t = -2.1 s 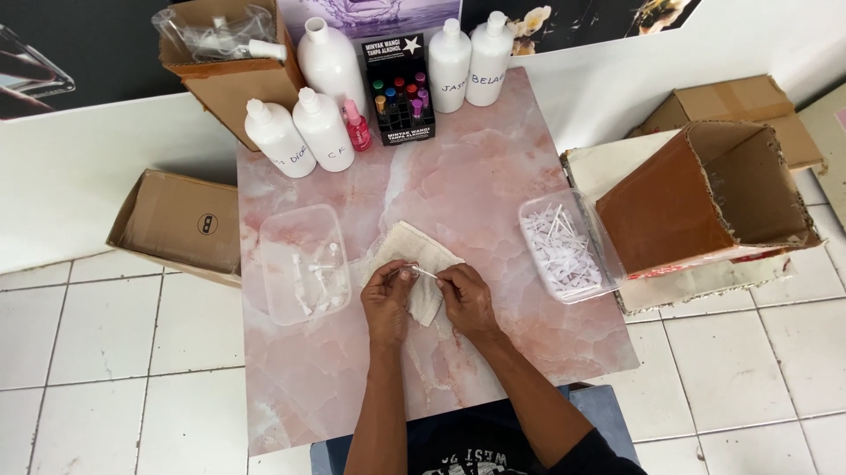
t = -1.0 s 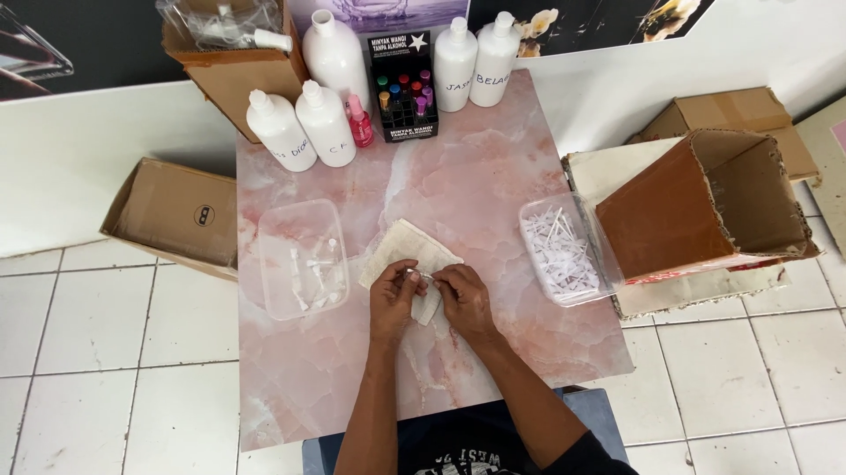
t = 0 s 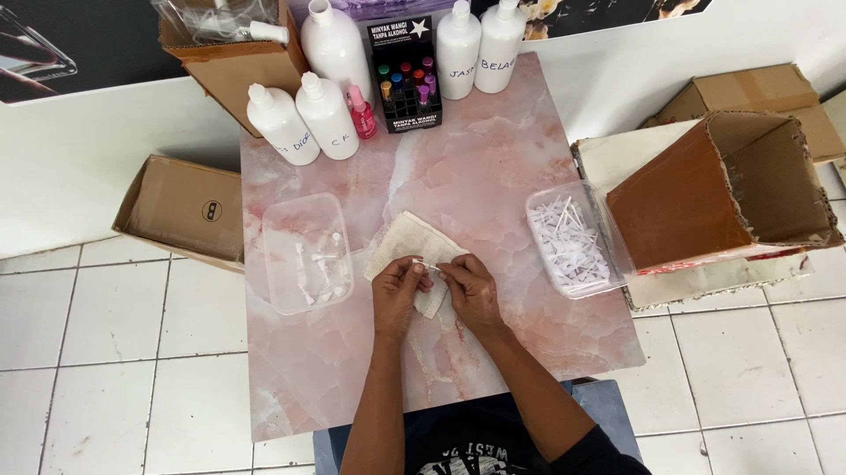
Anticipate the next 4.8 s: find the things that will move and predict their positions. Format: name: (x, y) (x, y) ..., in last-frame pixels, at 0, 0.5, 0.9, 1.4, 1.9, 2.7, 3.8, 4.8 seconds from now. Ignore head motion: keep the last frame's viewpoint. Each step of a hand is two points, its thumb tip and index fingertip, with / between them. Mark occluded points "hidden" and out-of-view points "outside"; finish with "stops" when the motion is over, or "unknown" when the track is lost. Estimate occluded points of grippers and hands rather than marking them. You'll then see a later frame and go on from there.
white cotton swab: (431, 267) (433, 270) (435, 268) (434, 270) (433, 269) (469, 254) (430, 267) (431, 268)
right hand: (442, 268)/(436, 265) (442, 271)/(436, 268) (453, 265)/(441, 265) (445, 269)/(441, 270) (454, 266)/(442, 263) (460, 260)/(461, 254) (435, 274)/(432, 272) (441, 272)/(436, 272)

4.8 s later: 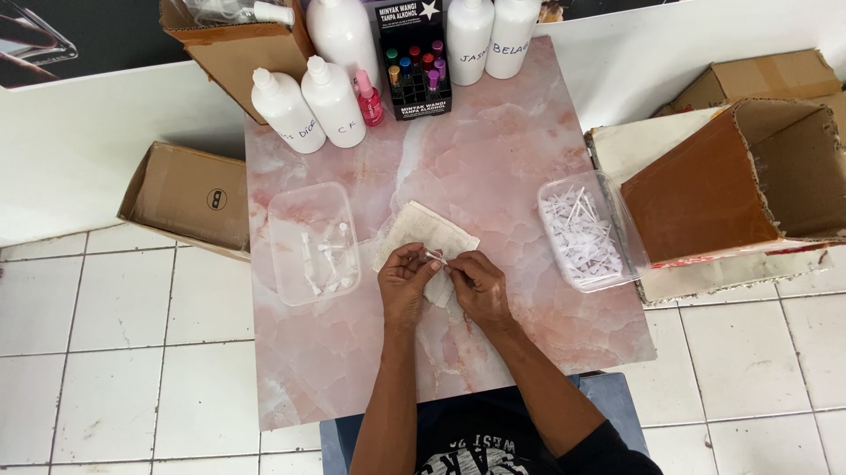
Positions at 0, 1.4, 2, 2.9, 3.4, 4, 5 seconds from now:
left hand: (444, 262)/(423, 245) (440, 261)/(428, 240) (432, 260)/(424, 244) (423, 250)/(419, 243) (437, 259)/(431, 243) (422, 252)/(414, 242) (426, 256)/(424, 240)

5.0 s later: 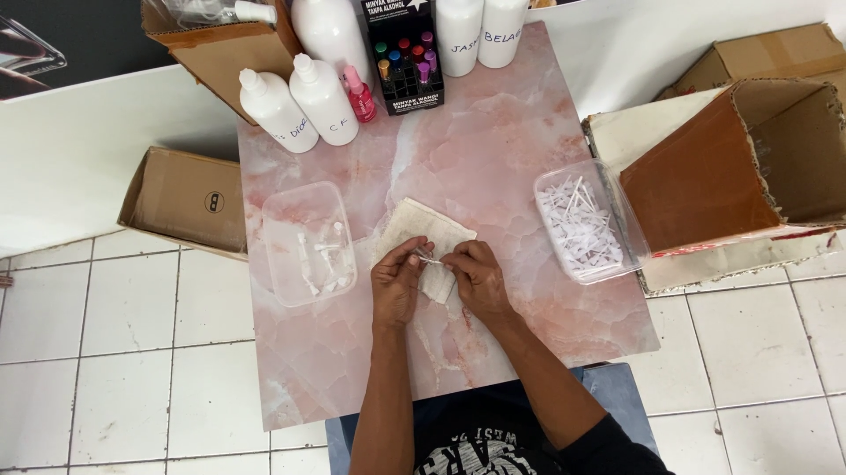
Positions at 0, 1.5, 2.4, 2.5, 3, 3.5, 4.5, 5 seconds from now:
white cotton swab: (434, 260) (469, 246) (435, 254) stops
small clear glass vial: (420, 253) (439, 255) (426, 250) (425, 250) (424, 251) stops
left hand: (421, 255)/(419, 239) (442, 260)/(431, 245) (435, 259)/(423, 238) stops
right hand: (449, 257)/(440, 260) (467, 248)/(479, 225) (445, 259)/(439, 257) stops

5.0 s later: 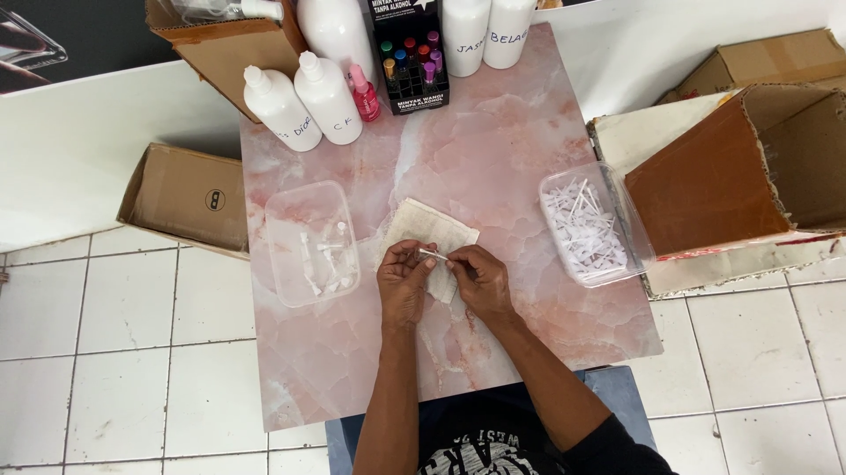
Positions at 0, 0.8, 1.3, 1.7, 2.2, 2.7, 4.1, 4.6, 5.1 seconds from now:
white cotton swab: (438, 256) (436, 259) (437, 257) (443, 252) (439, 257) (441, 255) (458, 255) (462, 251) (474, 247)
small clear glass vial: (422, 252) (424, 257) (423, 253) (426, 252) (426, 253) (427, 249) (433, 257) (439, 257) (445, 257)
left hand: (437, 261)/(417, 242) (441, 260)/(424, 239) (436, 258)/(426, 239) (438, 257)/(423, 246) (435, 255)/(429, 238) (432, 254)/(429, 231) (430, 250)/(434, 246) (448, 262)/(436, 256) (456, 263)/(439, 262)
right hand: (449, 259)/(446, 260) (455, 258)/(443, 258) (451, 258)/(443, 256) (460, 251)/(453, 249) (456, 255)/(447, 255) (456, 254)/(448, 254) (465, 250)/(457, 256) (466, 246)/(461, 251) (478, 240)/(472, 241)

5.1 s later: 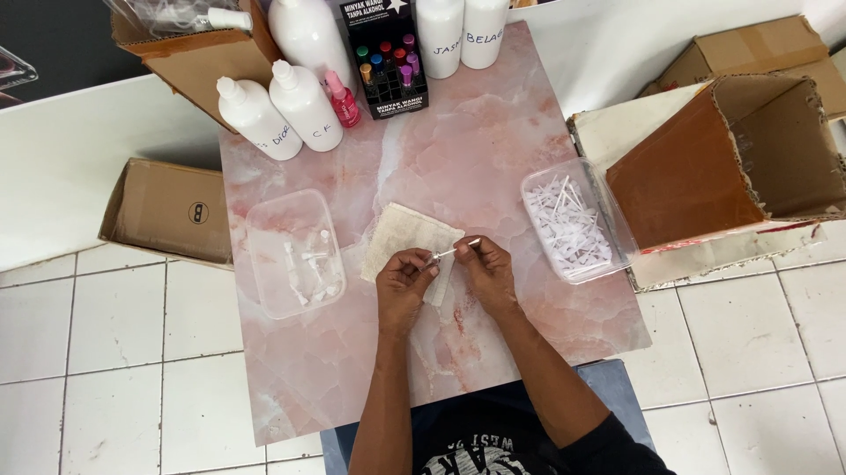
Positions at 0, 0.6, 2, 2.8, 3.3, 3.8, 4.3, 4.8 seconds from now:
white cotton swab: (456, 249) (461, 246) (441, 256) (440, 257) (490, 250) (488, 251) (487, 252) (494, 254)
small clear glass vial: (427, 261) (426, 262) (425, 265) (416, 256) (414, 258) (408, 248) stops
left hand: (439, 266)/(422, 266) (429, 261)/(423, 253) (439, 267)/(429, 256) (416, 260)/(410, 245) (422, 263)/(415, 247) (420, 251)/(409, 238) (422, 261)/(398, 238) (460, 268)/(451, 261)
right hand: (459, 242)/(454, 244) (468, 237)/(460, 241) (441, 251)/(441, 258) (438, 263)/(439, 251) (493, 254)/(495, 255) (488, 254)/(492, 256) (489, 253)/(491, 256) (494, 269)/(491, 265)

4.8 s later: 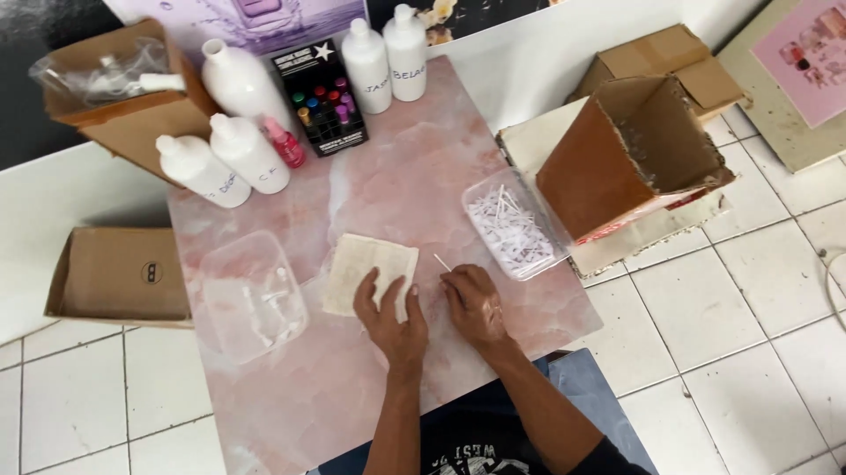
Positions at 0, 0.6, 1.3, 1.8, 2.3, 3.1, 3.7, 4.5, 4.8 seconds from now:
small clear glass vial: (368, 271) (368, 271) (368, 271) hidden hidden (365, 285) stops
small white plastic vial stopper: hidden hidden (499, 222) (422, 236) (360, 257) (358, 277) stops
left hand: (413, 285)/(403, 279) (499, 233)/(498, 224) (495, 231)/(498, 213) (414, 242)/(423, 236) (357, 275)/(359, 268) (374, 279)/(359, 271) (372, 282)/(364, 272) stops
right hand: (447, 281)/(444, 278) (514, 230)/(511, 218) (505, 224)/(505, 219) (419, 241)/(425, 217) (357, 260)/(357, 248) (360, 271)/(354, 271) (360, 277)/(354, 277) stops

